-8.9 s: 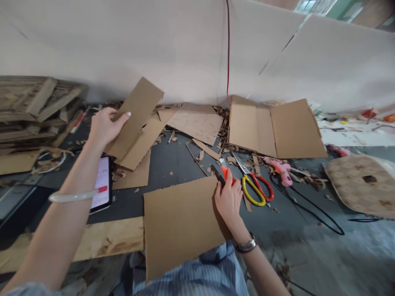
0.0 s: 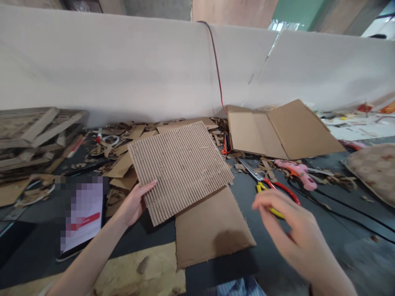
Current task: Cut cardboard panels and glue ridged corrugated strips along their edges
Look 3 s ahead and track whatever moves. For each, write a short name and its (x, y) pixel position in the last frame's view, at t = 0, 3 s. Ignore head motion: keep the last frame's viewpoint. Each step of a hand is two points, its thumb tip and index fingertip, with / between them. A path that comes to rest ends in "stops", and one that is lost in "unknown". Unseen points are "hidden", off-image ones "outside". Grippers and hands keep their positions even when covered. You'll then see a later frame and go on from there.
ridged corrugated cardboard sheet: (180, 169) (162, 163)
left hand: (158, 184)/(158, 180) (167, 180)/(170, 205)

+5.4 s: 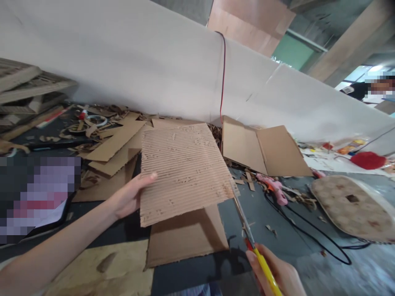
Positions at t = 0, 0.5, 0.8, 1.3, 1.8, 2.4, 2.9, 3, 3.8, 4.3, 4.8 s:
ridged corrugated cardboard sheet: (183, 171) (169, 162) (166, 165) (167, 166) (167, 167) (164, 167) (168, 170) (169, 170) (167, 169) (171, 172) (171, 175)
red and yellow scissors: hidden (244, 237) (242, 236) (244, 238) (244, 237) (244, 238) (244, 236) (244, 237) (242, 235) (243, 230) (241, 228)
left hand: (154, 167)/(164, 172) (154, 184)/(155, 178) (153, 183)/(154, 178) (152, 185)/(154, 180) (152, 185)/(154, 180) (152, 184)/(152, 180) (157, 186)/(155, 183) (157, 186)/(155, 183) (156, 185)/(154, 183) (160, 190)/(158, 187) (160, 189)/(159, 188)

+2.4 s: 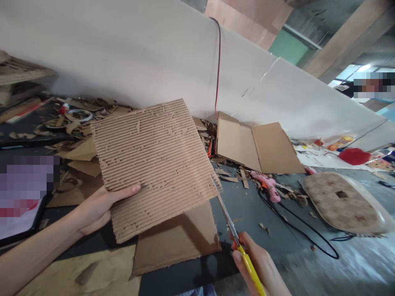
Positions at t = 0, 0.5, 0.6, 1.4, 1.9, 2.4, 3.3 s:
ridged corrugated cardboard sheet: (153, 167) (158, 170) (159, 170) (156, 170) (160, 172) (160, 176) (167, 181)
red and yellow scissors: (236, 240) (237, 239) (237, 239) (235, 237) (236, 232) (234, 230) (236, 227)
left hand: (139, 186)/(140, 181) (144, 188)/(143, 185) (144, 189)/(143, 185) (143, 187)/(142, 185) (147, 193)/(146, 190) (147, 192)/(147, 190) (149, 201)/(151, 193)
right hand: (231, 248)/(234, 254) (233, 244)/(232, 253) (232, 244)/(232, 254) (229, 244)/(235, 255) (230, 239)/(232, 248) (229, 235)/(233, 248) (226, 225)/(229, 235)

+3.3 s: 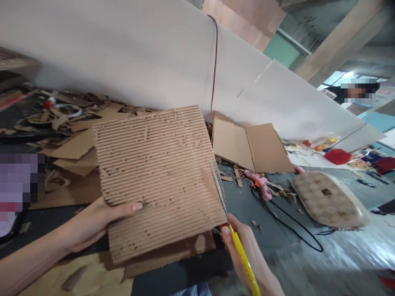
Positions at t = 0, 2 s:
ridged corrugated cardboard sheet: (160, 181) (160, 201)
left hand: (142, 202)/(144, 194) (136, 197)/(134, 189)
right hand: (220, 224)/(222, 233) (225, 230)/(222, 238)

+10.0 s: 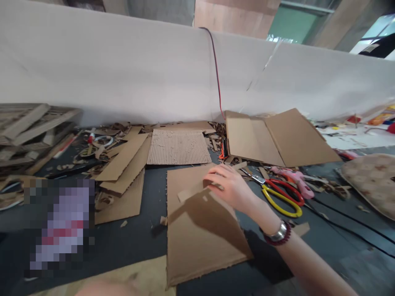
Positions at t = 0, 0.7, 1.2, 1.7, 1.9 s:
thin corrugated cardboard strip: (205, 183) (207, 184) (210, 183) (174, 173) (172, 172)
right hand: (211, 183)/(206, 181) (211, 187)/(206, 185) (211, 187)/(203, 187) (204, 197)/(197, 196) (199, 204)/(195, 207)

